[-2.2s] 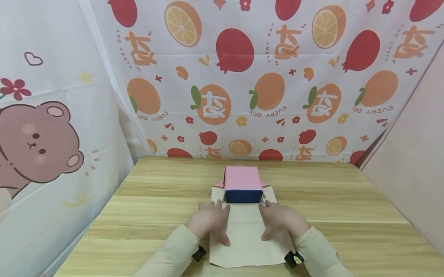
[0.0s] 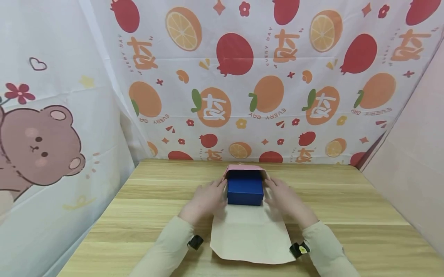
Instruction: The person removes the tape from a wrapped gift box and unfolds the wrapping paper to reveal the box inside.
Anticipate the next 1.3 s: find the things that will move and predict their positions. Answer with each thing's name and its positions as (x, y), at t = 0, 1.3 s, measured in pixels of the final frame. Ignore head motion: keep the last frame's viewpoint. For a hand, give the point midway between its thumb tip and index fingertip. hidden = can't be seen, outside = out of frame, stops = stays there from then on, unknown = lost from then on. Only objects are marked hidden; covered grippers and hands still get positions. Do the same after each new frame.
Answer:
left hand: (215, 191) (215, 176)
right hand: (253, 190) (249, 177)

